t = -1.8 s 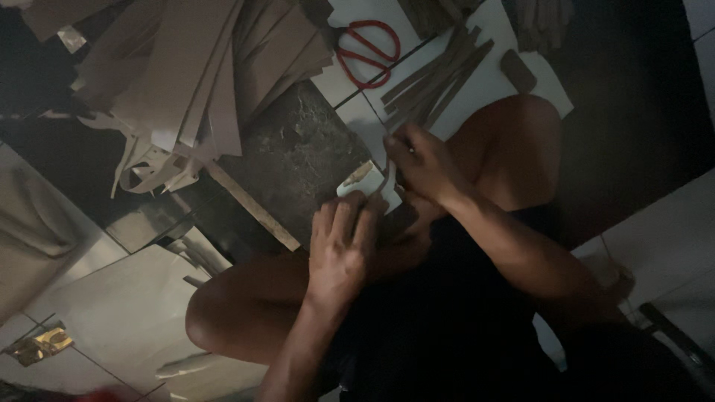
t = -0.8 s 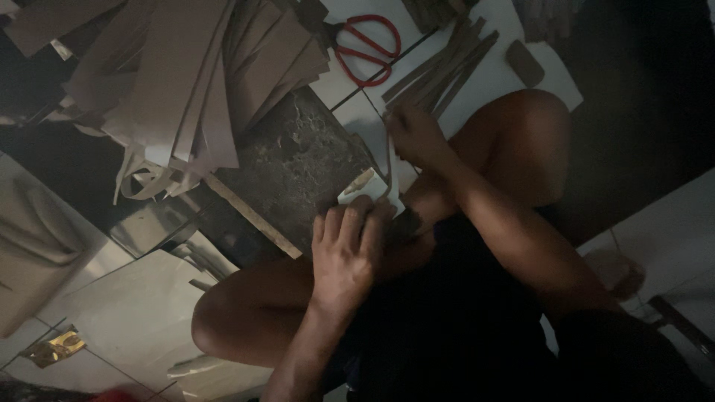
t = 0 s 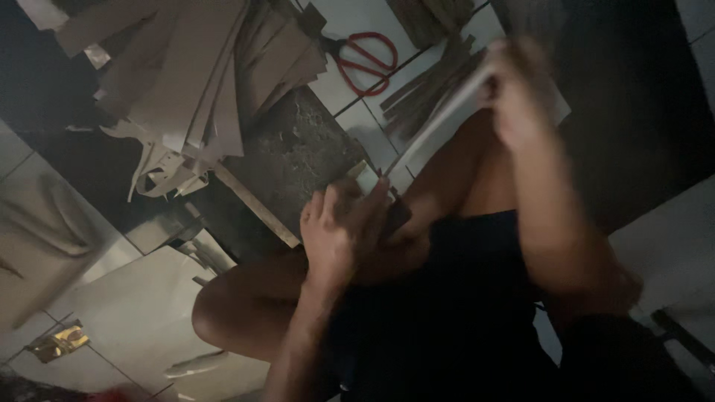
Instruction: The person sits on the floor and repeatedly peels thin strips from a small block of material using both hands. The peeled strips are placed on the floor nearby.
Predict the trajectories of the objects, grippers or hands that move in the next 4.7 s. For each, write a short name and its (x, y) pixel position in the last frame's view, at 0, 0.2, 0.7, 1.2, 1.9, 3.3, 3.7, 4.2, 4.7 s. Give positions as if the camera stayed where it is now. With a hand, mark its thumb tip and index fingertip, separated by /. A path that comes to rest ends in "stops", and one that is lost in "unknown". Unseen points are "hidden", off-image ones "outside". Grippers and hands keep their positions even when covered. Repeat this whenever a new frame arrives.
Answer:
thin brown strip with pale backing: (438, 121) (457, 178) (351, 212) (285, 248) (294, 261) (379, 189) (382, 189) (385, 184) (384, 182)
left hand: (378, 203)/(383, 181) (389, 198)/(386, 178) (336, 233)/(347, 193) (357, 212)/(355, 194) (368, 227)/(366, 195) (360, 212)/(372, 190) (361, 211)/(373, 188) (362, 210)/(373, 192) (367, 205)/(374, 191)
right hand: (497, 52)/(498, 59) (549, 174)/(543, 166) (395, 192)/(380, 176) (384, 191)/(371, 184) (393, 170)/(387, 164) (382, 148)/(387, 159) (382, 145)/(389, 155) (377, 142)/(387, 154) (375, 140)/(385, 150)

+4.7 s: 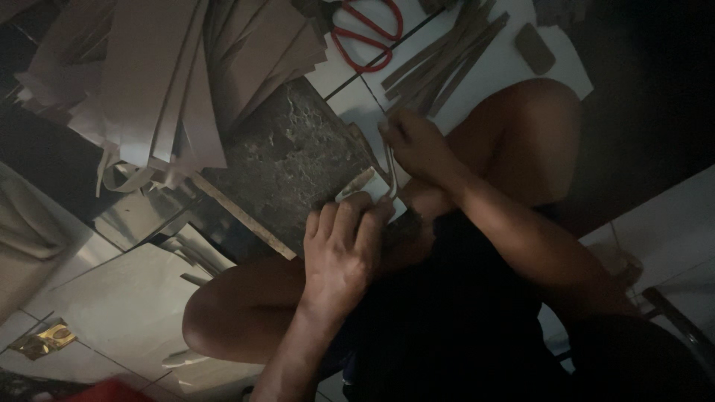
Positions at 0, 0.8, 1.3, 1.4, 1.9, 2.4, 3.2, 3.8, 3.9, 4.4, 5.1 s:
thin brown strip with pale backing: (393, 179) (396, 168) (411, 143) (433, 118) (441, 52) hidden hidden hidden hidden hidden hidden
thin brown strip with pale backing: hidden hidden hidden hidden hidden hidden (261, 251) (266, 251) (269, 249) (294, 274) (366, 181)
left hand: (376, 215)/(384, 201) (379, 224)/(387, 205) (382, 233)/(391, 207) (372, 213)/(390, 183) (356, 194)/(357, 177) (165, 67)/(123, 21) (333, 207)/(328, 176) (342, 227)/(343, 195) (339, 224)/(348, 195) (384, 224)/(359, 192) (353, 218)/(361, 193)
right hand: (381, 124)/(391, 134) (387, 112)/(399, 114) (428, 67)/(437, 61) (471, 26)/(491, 13) (485, 2)/outside (534, 5)/outside (368, 169)/(344, 155) (377, 177)/(357, 182) (379, 177)/(360, 182) (370, 154)/(373, 153) (379, 137)/(381, 142)

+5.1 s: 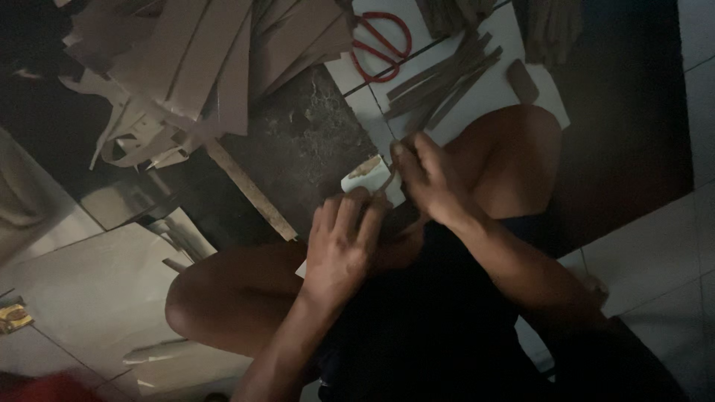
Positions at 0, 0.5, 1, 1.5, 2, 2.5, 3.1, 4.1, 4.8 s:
thin brown strip with pale backing: (382, 188) (391, 180) (395, 171) (396, 169) (410, 154) (404, 220) (280, 240) (282, 249) (386, 200)
left hand: (369, 219)/(382, 195) (373, 220)/(383, 193) (371, 220)/(383, 199) (381, 210)/(388, 195) (378, 222)/(392, 197) (388, 200)/(403, 181) (364, 219)/(361, 191) (370, 233)/(373, 201) (404, 245)/(391, 202)
right hand: (397, 149)/(396, 155) (400, 132)/(400, 140) (400, 116)/(399, 119) (394, 108)/(392, 118) (426, 88)/(438, 85) (443, 324)/(452, 312) (395, 187)/(382, 175) (396, 214)/(390, 192) (399, 172)/(396, 178)

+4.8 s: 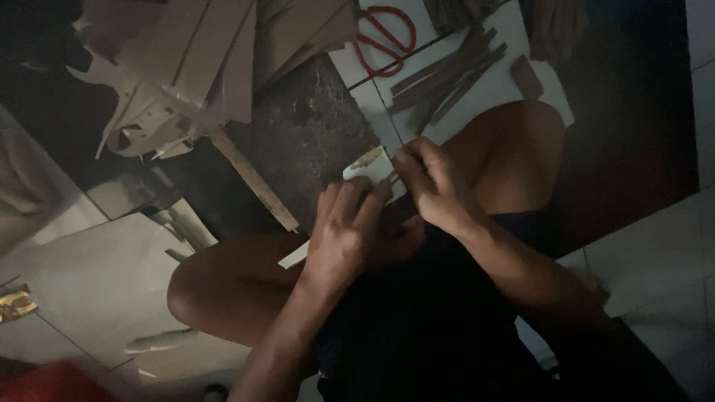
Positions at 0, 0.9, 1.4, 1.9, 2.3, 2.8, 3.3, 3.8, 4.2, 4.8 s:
thin brown strip with pale backing: (385, 183) (395, 184) (397, 183) (401, 179) (400, 175) (399, 170) (399, 166) (470, 96) (471, 90) hidden
left hand: (403, 229)/(391, 184) (377, 212)/(391, 186) (375, 212)/(391, 190) (379, 211)/(392, 190) (379, 213)/(392, 193) (378, 214)/(391, 194) (384, 220)/(396, 198) (385, 213)/(401, 189) (391, 223)/(404, 204) (421, 330)/(433, 308)
right hand: (400, 155)/(397, 162) (403, 142)/(402, 153) (397, 133)/(402, 148) (394, 128)/(398, 140) (392, 125)/(398, 136) (387, 112)/(392, 118) (392, 102)/(397, 104) (501, 49)/(499, 50) (512, 46)/(522, 31) (383, 92)/(373, 66)

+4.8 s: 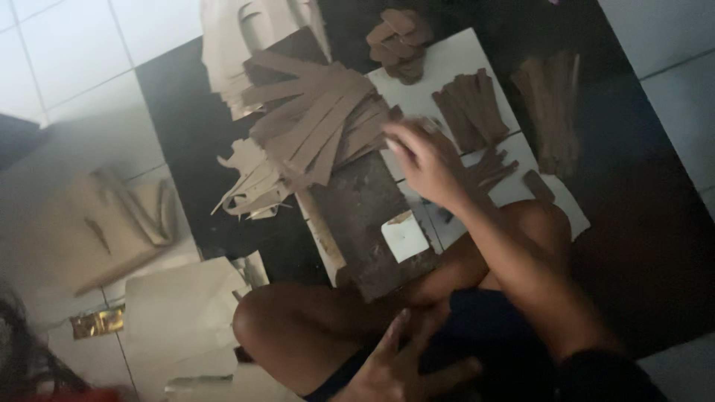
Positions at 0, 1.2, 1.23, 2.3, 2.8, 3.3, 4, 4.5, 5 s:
thin brown strip with pale backing: hidden (312, 221) (314, 222) (331, 243) (390, 198) (400, 200) (411, 196) (419, 192) (445, 185)
left hand: (417, 325)/(426, 302) (371, 206)/(365, 182) (373, 204)/(367, 181) (388, 215)/(391, 190) (396, 229)/(390, 198) (382, 223)/(391, 202) (385, 227)/(395, 205) (392, 228)/(400, 205) (392, 204)/(391, 185)
right hand: (396, 147)/(390, 131) (409, 192)/(396, 177) (410, 190)/(397, 175) (401, 180)/(402, 181) (406, 177)/(408, 185) (414, 171)/(415, 178) (425, 165)/(425, 174) (437, 157)/(439, 167) (491, 205)/(509, 191)

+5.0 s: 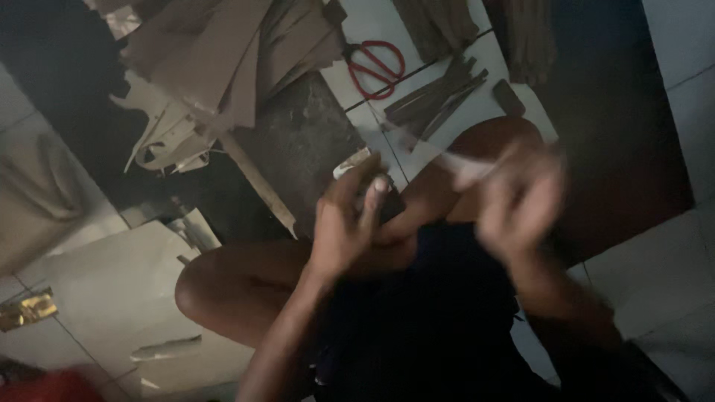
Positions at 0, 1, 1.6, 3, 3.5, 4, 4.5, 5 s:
thin brown strip with pale backing: (441, 156) (292, 224) (291, 225) (380, 189) (384, 188) (387, 188) (392, 188) (393, 186)
left hand: (378, 183)/(374, 157) (368, 200)/(365, 180) (378, 226)/(370, 196) (362, 215)/(378, 187) (368, 210)/(382, 188) stops
right hand: (498, 180)/(521, 163) (397, 179)/(383, 168) (394, 182)/(385, 182) (435, 141)/(428, 150) (401, 163)/(397, 171) (398, 156)/(396, 170) (394, 147)/(397, 164) (392, 143)/(396, 160)

